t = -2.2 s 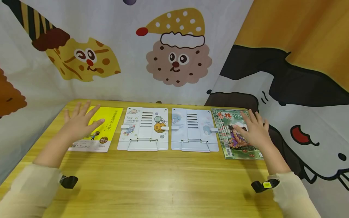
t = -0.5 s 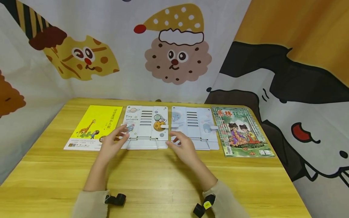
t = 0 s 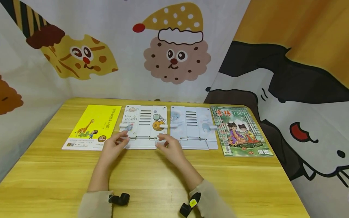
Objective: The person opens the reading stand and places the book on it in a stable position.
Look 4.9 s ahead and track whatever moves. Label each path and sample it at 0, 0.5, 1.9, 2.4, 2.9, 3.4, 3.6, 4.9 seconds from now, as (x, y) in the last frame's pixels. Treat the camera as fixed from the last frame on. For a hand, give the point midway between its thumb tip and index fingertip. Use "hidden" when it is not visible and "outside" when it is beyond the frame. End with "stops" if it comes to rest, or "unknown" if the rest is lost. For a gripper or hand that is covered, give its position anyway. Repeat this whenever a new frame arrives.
left hand: (129, 136) (129, 140) (129, 142) (122, 132) (118, 114) (120, 111) (122, 113) (124, 111)
right hand: (157, 141) (154, 143) (154, 142) (159, 132) (169, 116) (168, 113) stops

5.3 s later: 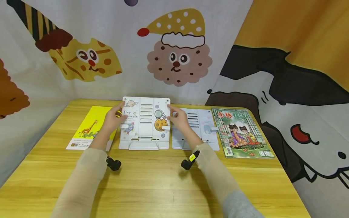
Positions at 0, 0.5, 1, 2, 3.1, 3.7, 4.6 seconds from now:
white space-themed reading stand: (145, 122) (144, 121) (144, 124) (136, 129) (129, 130) stops
left hand: (126, 108) (122, 107) (124, 110) (127, 97) (129, 102) stops
right hand: (168, 111) (169, 110) (169, 115) (148, 138) (129, 144) (148, 142) (151, 139)

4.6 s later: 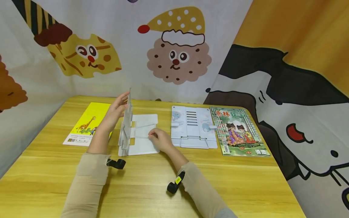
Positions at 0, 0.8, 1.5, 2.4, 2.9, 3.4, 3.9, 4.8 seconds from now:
white space-themed reading stand: (129, 126) (136, 126) (140, 125) (140, 124) (140, 124) (139, 123) (140, 121) (144, 114)
left hand: (128, 97) (145, 100) (151, 102) (154, 91) (148, 90) (136, 90) (127, 93) (126, 92)
right hand: (149, 136) (151, 136) (151, 135) (149, 129) (149, 126) (157, 118) (164, 107) (167, 95)

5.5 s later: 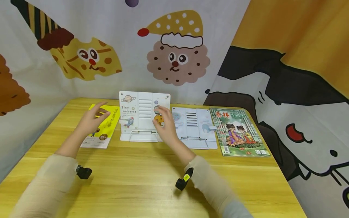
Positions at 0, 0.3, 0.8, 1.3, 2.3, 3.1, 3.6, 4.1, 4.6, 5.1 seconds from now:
yellow book with giraffe cover: (99, 127) (99, 127) (99, 127) (94, 126) (92, 128) (84, 128) (87, 117) (108, 108) (132, 96) (142, 88)
left hand: (108, 106) (92, 113) (76, 120) (74, 122) (76, 127) (65, 130) (65, 121) (87, 110) (113, 95) (124, 82)
right hand: (154, 115) (135, 129) (115, 142) (105, 140) (103, 141) (104, 141) (110, 129) (134, 116) (157, 99) (163, 86)

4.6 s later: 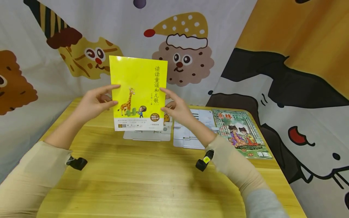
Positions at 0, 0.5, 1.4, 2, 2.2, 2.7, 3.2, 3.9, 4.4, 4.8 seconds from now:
yellow book with giraffe cover: (139, 94) (147, 87) (150, 95) (148, 107) (149, 109) stops
left hand: (119, 94) (130, 82) (133, 86) (133, 98) (134, 99) (132, 98) (146, 104) (180, 128) (184, 140) (186, 143)
right hand: (161, 99) (168, 86) (167, 91) (165, 102) (165, 103) (164, 103) (179, 107) (203, 126) (209, 139) (209, 142)

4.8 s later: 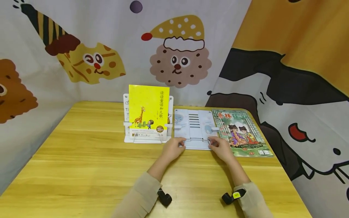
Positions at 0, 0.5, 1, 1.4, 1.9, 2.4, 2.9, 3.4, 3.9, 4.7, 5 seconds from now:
light blue reading stand: (195, 129) (195, 129) (195, 129) (195, 129) (195, 129) (197, 136) (197, 136) (198, 136) (200, 136) (202, 134) (203, 136)
left hand: (187, 144) (186, 143) (186, 143) (187, 142) (188, 144) (187, 146) (185, 130) (187, 130) (186, 130) (187, 121) (188, 116)
right hand: (209, 143) (209, 143) (208, 143) (209, 143) (210, 144) (215, 147) (221, 129) (216, 128) (220, 127) (228, 123) (231, 122)

